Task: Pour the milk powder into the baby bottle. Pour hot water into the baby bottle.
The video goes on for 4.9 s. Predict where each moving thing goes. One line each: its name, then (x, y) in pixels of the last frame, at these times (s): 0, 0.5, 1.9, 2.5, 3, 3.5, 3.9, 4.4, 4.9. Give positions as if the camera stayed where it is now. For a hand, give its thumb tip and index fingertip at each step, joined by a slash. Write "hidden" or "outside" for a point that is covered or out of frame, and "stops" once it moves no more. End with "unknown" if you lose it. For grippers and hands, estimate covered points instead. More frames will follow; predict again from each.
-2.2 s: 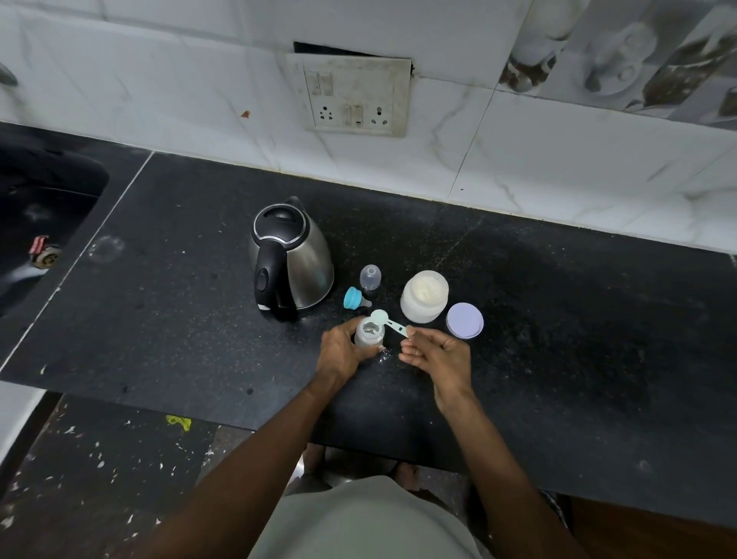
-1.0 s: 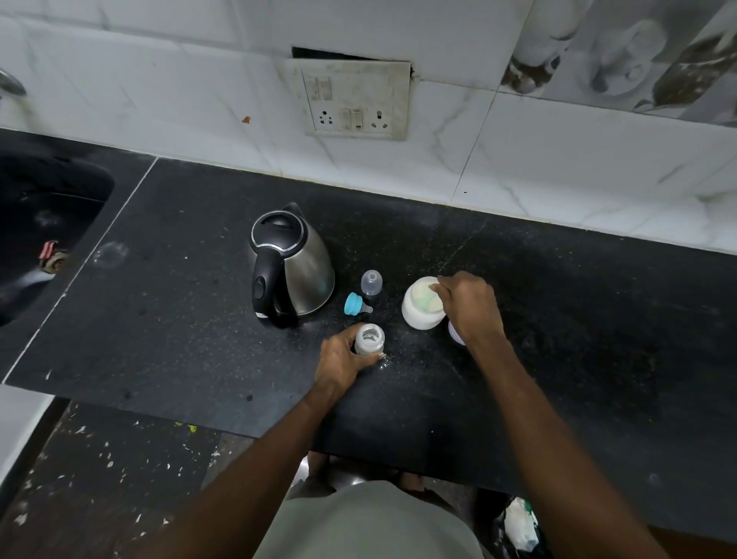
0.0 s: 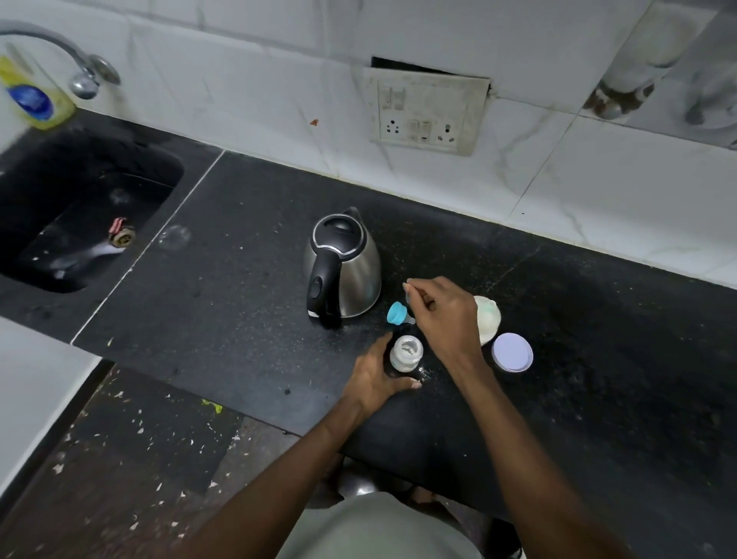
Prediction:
steel electric kettle: (343, 266) (343, 266) (350, 226) (457, 259) (516, 343) (500, 379) (493, 378) (490, 383) (491, 386)
left hand: (421, 386)/(392, 333) (254, 375)/(265, 386) (296, 298)/(289, 292) (382, 321)/(378, 304) (413, 377)/(401, 337) (416, 367)/(414, 336) (417, 366)/(414, 334) (423, 371)/(410, 325) (414, 367)/(412, 336)
right hand: (413, 288)/(412, 282) (337, 299)/(329, 297) (352, 219)/(375, 265) (519, 249)/(516, 313) (584, 324)/(587, 383) (526, 349)/(548, 398) (500, 344)/(544, 395) (488, 339)/(519, 386) (478, 334)/(496, 372)

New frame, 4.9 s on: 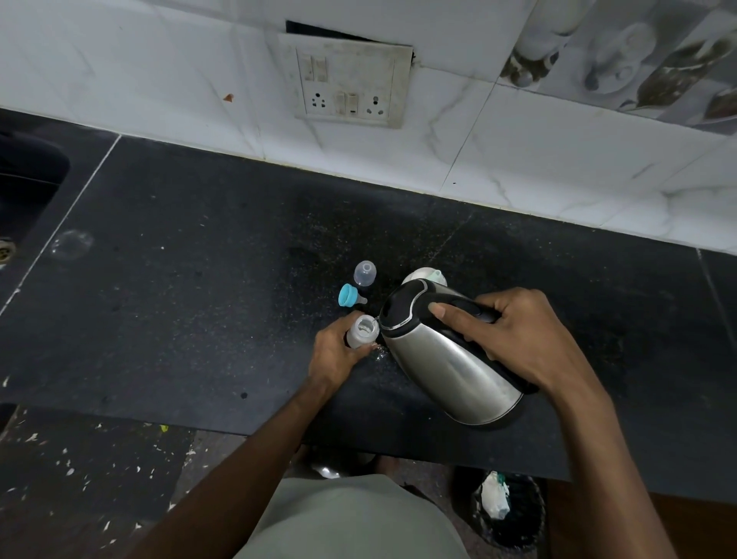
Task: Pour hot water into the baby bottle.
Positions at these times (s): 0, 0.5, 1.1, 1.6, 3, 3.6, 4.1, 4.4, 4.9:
steel electric kettle: (451, 353) (454, 353) (465, 353) (473, 351) (486, 356) (489, 358) (493, 357) (496, 357) (499, 360)
right hand: (438, 306)/(459, 339) (439, 304)/(458, 337) (450, 301)/(491, 340) (458, 299)/(488, 339) (466, 296)/(504, 342) (465, 298)/(502, 341) (466, 296)/(509, 340) (469, 295)/(513, 338) (470, 295)/(516, 339)

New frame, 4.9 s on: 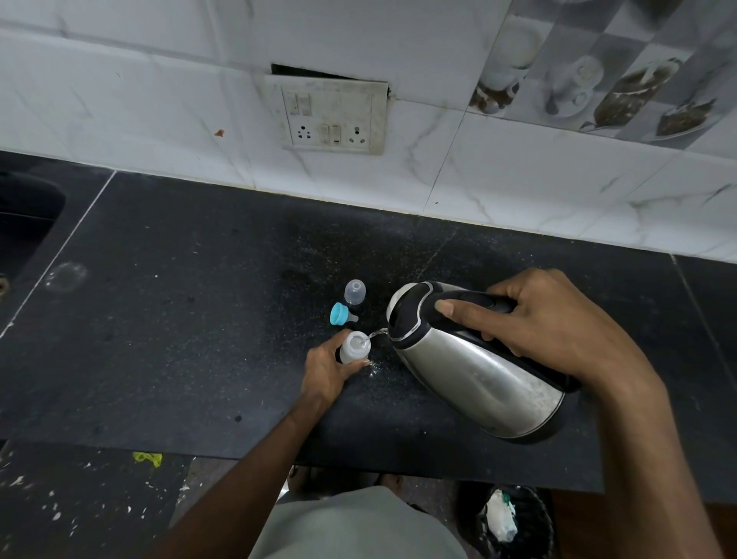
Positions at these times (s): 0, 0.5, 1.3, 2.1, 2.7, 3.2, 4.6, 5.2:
steel electric kettle: (476, 361) (478, 358) (481, 358) (480, 356) (478, 356) (468, 356) (304, 247) (249, 250)
right hand: (444, 301)/(492, 341) (444, 298)/(496, 337) (445, 300)/(501, 337) (443, 299)/(501, 336) (441, 298)/(498, 335) (443, 299)/(482, 338) (330, 228)/(359, 258) (263, 240)/(286, 260)

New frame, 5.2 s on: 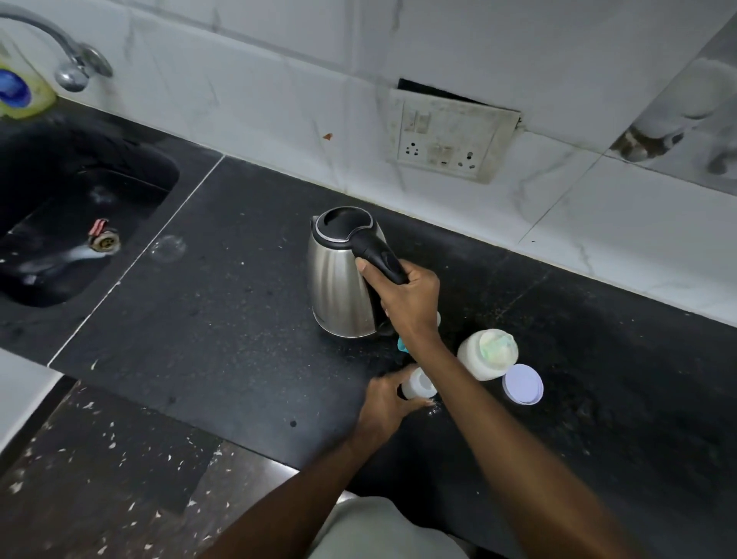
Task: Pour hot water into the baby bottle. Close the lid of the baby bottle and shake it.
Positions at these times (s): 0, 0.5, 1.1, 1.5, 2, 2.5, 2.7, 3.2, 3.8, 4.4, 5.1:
steel electric kettle: (349, 272) (342, 273) (343, 285) (344, 286) (342, 285) (352, 282) stops
blue bottle ring with teat: (402, 345) (402, 345) (402, 345) (402, 345) (402, 345) (402, 345) (402, 345) (402, 345) (402, 345) (410, 342) (450, 331)
left hand: (428, 403)/(421, 374) (429, 394)/(417, 372) (425, 401)/(415, 377) (359, 357)/(343, 341) (355, 317)/(315, 269) (333, 314)/(332, 256) (328, 312)/(334, 254) (326, 304)/(339, 248) (305, 345)/(309, 341) (422, 416)/(405, 370) (431, 402)/(421, 365)
right hand: (364, 264)/(380, 287) (356, 272)/(372, 296) (354, 306)/(367, 320) (389, 298)/(385, 302) (372, 287)/(382, 257) (347, 327)/(388, 275) (346, 323)/(391, 278) (341, 312)/(391, 280) (425, 334)/(425, 320) (409, 360)/(415, 333) (440, 352)/(460, 319)

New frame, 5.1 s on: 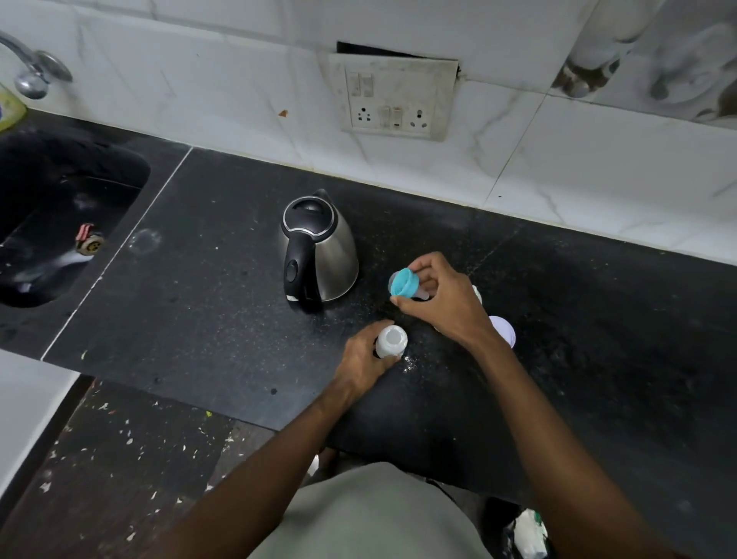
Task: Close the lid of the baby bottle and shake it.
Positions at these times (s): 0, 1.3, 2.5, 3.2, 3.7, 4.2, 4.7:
blue bottle ring with teat: (404, 284) (392, 336) (391, 338) (391, 336) (392, 338) (386, 333) (386, 333)
left hand: (401, 357)/(391, 324) (398, 358)/(394, 326) (399, 361)/(395, 329) (399, 360)/(396, 331) (397, 361)/(394, 331) (393, 361)/(398, 338) (395, 360)/(394, 337)
right hand: (395, 304)/(413, 271) (396, 352)/(387, 320) (398, 345)/(391, 330) (397, 339)/(414, 322) (405, 341)/(395, 320) (388, 339)/(399, 327) (379, 342)/(397, 318)

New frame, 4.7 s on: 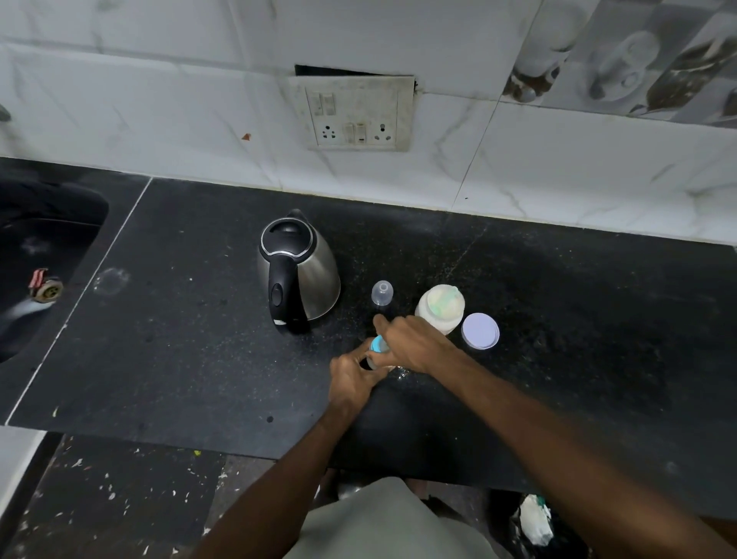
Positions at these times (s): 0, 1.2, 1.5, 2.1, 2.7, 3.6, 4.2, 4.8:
clear baby bottle: (373, 357) (371, 349) (368, 352) (353, 366) (349, 372) (361, 352) (364, 331) (377, 329)
blue bottle ring with teat: (378, 345) (379, 325) (373, 324) (352, 339) (352, 347) (367, 327) (378, 303) (405, 290)
clear bottle cap: (381, 293) (381, 293) (381, 293) (379, 297) (368, 317) (371, 316) (387, 284) (415, 276)
left hand: (388, 370)/(384, 347) (385, 361)/(381, 336) (375, 362)/(375, 340) (367, 378)/(344, 352) (373, 378)/(346, 353) (384, 365)/(368, 336) (384, 343)/(372, 303) (300, 362)/(314, 341)
right hand: (371, 354)/(385, 328) (374, 355)/(379, 325) (357, 356)/(368, 325) (386, 313)/(372, 277) (364, 330)/(373, 302) (377, 330)/(359, 288) (357, 337)/(383, 256) (384, 317)/(416, 260)

